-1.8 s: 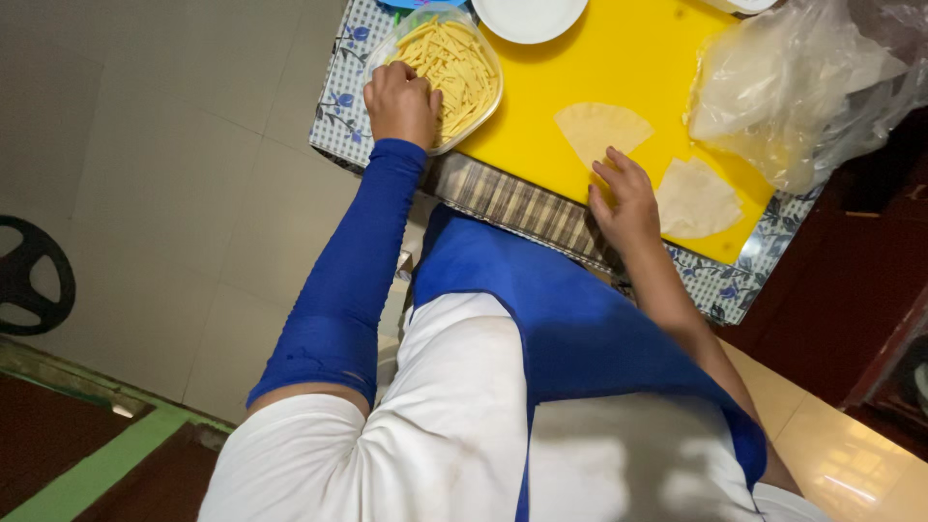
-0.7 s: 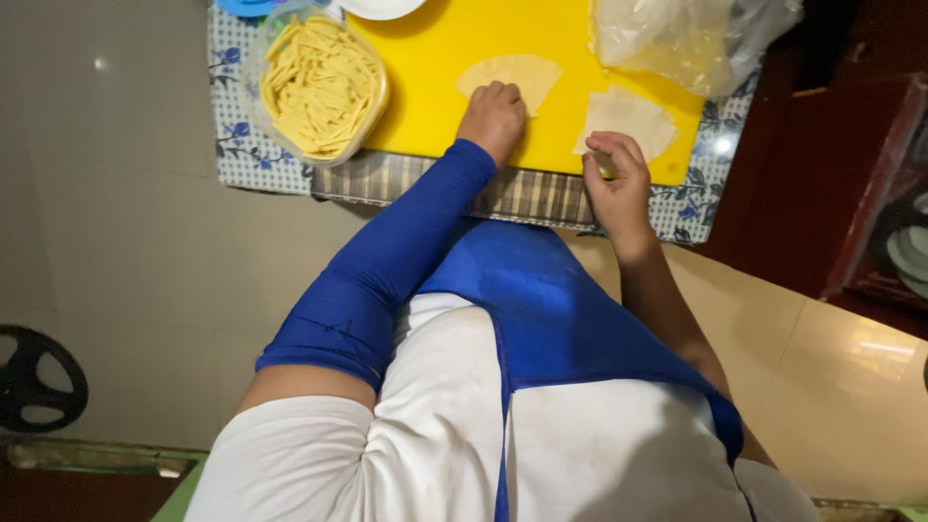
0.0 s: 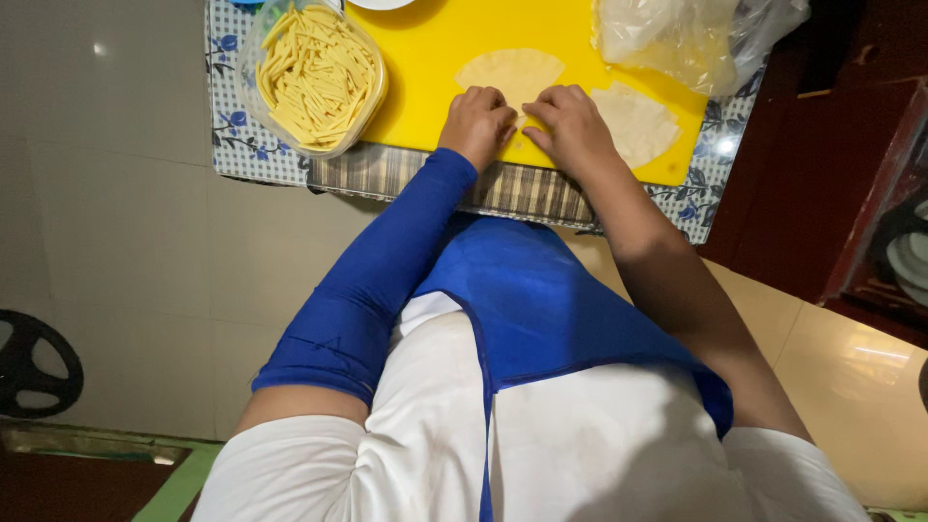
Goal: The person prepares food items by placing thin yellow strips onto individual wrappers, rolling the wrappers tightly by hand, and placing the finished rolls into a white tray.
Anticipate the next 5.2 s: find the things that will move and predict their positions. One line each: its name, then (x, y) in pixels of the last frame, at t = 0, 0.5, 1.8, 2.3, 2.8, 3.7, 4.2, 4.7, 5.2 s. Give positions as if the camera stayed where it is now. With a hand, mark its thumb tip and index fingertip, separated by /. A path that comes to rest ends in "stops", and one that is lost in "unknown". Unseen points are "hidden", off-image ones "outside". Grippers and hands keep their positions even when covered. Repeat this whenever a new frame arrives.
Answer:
left hand: (511, 128)/(509, 119) (501, 136)/(498, 127) (502, 134)/(502, 128) (504, 130)/(500, 125) (497, 149)/(511, 112) (541, 172)/(534, 95) (546, 154)/(542, 78) (508, 132)/(523, 80) (495, 147)/(503, 105)
right hand: (527, 132)/(528, 109) (515, 134)/(520, 128) (513, 136)/(518, 126) (514, 132)/(517, 125) (517, 132)/(520, 125) (576, 128)/(583, 105) (545, 117)/(548, 102) (526, 108)/(528, 95) (533, 103)/(540, 85)

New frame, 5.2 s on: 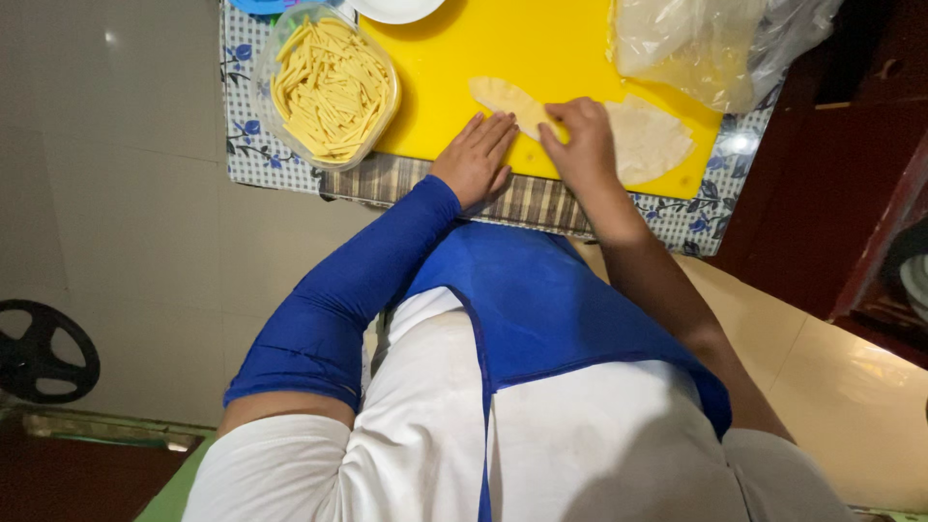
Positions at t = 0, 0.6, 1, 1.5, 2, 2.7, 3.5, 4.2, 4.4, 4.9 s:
fan-shaped pastry wrapper: (515, 107) (518, 112) (517, 111) (515, 109) (504, 100) (520, 108) (568, 80) (556, 36) (552, 21) outside
left hand: (504, 169)/(513, 128) (528, 176)/(526, 112) (531, 169)/(525, 111) (525, 160)/(520, 114) (525, 160)/(520, 115) (543, 172)/(533, 99) (623, 125)/(626, 22) (384, 146)/(360, 101) (338, 140)/(304, 96) (280, 111)/(231, 65)
right hand: (543, 128)/(550, 111) (572, 137)/(579, 117) (447, 38)/outside (475, 53)/(470, 2) (517, 153)/(510, 96) (582, 174)/(593, 138) (638, 233)/(653, 210) (567, 56)/(571, 46) (566, 45)/(571, 37) outside

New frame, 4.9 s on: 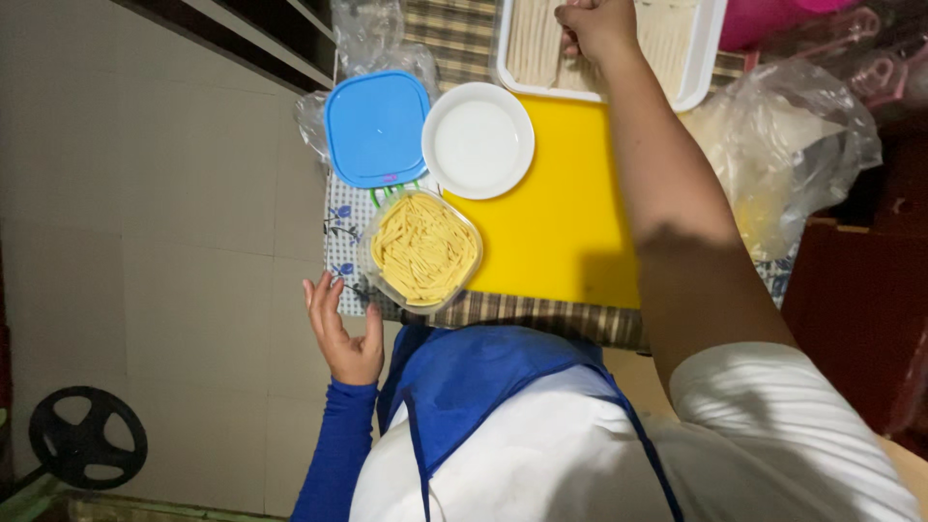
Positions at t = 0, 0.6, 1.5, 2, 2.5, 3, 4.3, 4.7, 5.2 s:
ragged-edged pastry wrapper: (697, 302) (697, 302) (697, 302) (697, 302) (697, 302) (682, 310) (589, 263) (601, 271) (601, 271)
left hand: (372, 306)/(342, 281) (365, 294)/(335, 267) (374, 294)/(345, 267) (452, 305)/(445, 276) (548, 343)/(550, 319) (565, 363)/(568, 344) (581, 289)/(586, 281) (481, 288)/(478, 283) (476, 273)/(492, 263)
right hand: (559, 10)/(570, 11) (541, 14)/(550, 17) (561, 60)/(566, 50) (759, 246)/(767, 233) (726, 313)/(743, 298) (709, 296)/(713, 293) (621, 293)/(618, 285) (618, 314)/(619, 306) (625, 326)/(625, 319)

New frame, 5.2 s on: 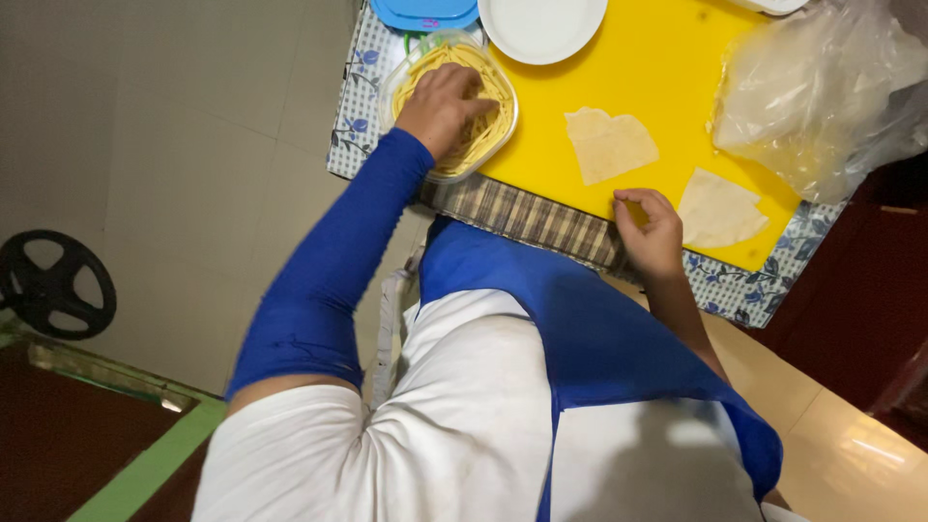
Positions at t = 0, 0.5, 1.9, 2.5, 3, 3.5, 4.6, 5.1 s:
short yellow cheese strip: hidden hidden hidden (683, 137) (667, 125) stops
thin yellow cheese strip: hidden hidden hidden hidden (714, 127) (705, 130) (689, 111) (689, 111)
left hand: (469, 114)/(489, 105) (474, 109)/(490, 99) (452, 105)/(469, 95) (670, 132)/(691, 131) (680, 106)/(686, 102) (673, 110)/(665, 106) (566, 178)/(569, 169) (571, 176)/(574, 169)
right hand: (619, 205)/(620, 198) (632, 224)/(635, 216) (629, 233)/(633, 227) (657, 266)/(660, 257) (663, 282)/(668, 274) (659, 277)/(663, 268) (593, 192)/(601, 176) (588, 184)/(597, 178)

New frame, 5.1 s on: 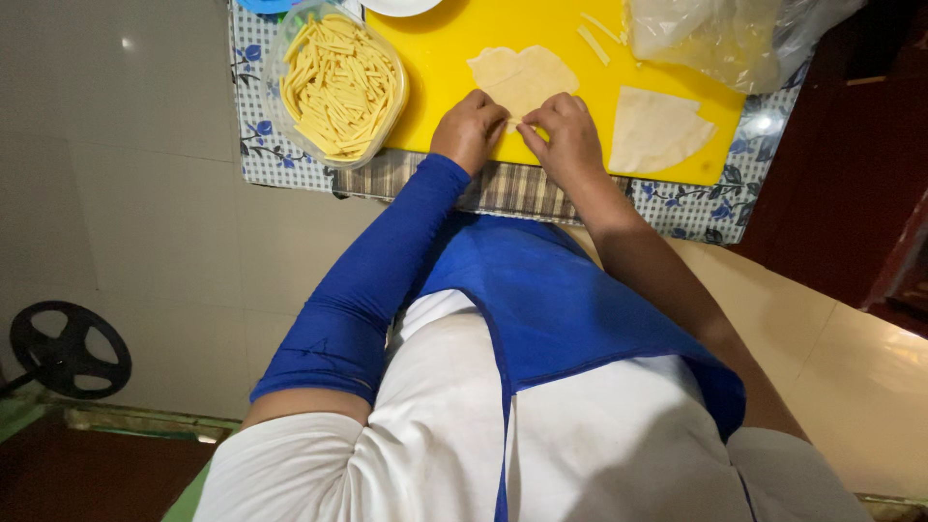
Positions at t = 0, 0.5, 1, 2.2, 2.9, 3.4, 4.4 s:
left hand: (502, 124)/(503, 117) (512, 122)/(509, 116) (512, 129)/(504, 126) (513, 132)/(508, 129) (531, 177)/(522, 124) (543, 173)/(523, 103) (539, 141)/(525, 63)
right hand: (520, 130)/(528, 120) (521, 126)/(529, 112) (522, 130)/(529, 125) (521, 135)/(526, 129) (531, 133)/(535, 119) (563, 118)/(567, 104) (532, 117)/(527, 95)

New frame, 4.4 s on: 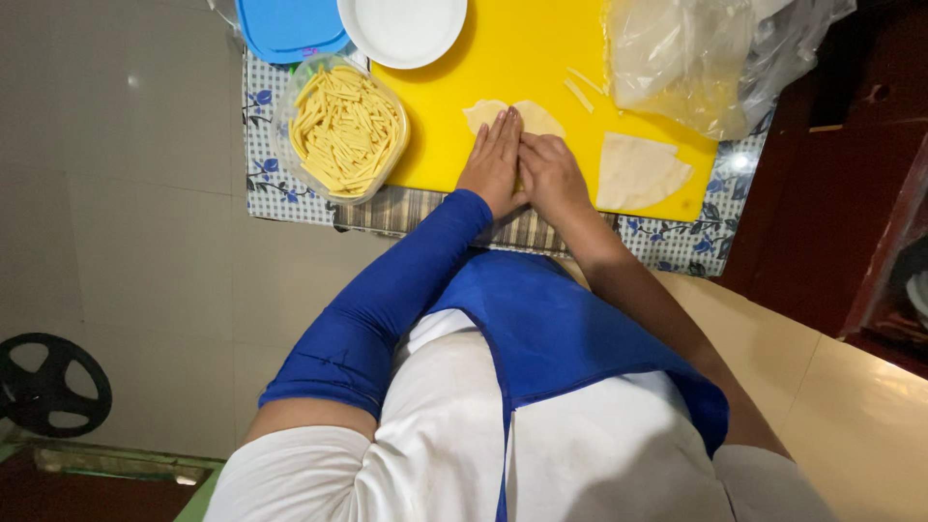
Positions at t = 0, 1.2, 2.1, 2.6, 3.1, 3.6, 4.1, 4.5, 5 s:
ragged-edged pastry wrapper: (518, 120) (510, 131) (515, 122) (517, 123) (506, 125) (506, 133) (512, 141) (512, 144) (505, 138)
left hand: (528, 185)/(514, 116) (475, 102)/(474, 101) (486, 150)/(501, 120) (497, 146)/(496, 104) (488, 155)/(490, 146) (492, 160)/(489, 155) (508, 201)/(508, 157) (527, 200)/(514, 141) (525, 197)/(514, 133)
right hand: (522, 164)/(516, 144) (508, 162)/(512, 158) (506, 161)/(508, 149) (507, 153)/(514, 149) (505, 156)/(509, 150) (509, 160)/(513, 155) (541, 148)/(541, 137) (560, 138)/(562, 125) (519, 160)/(524, 151)

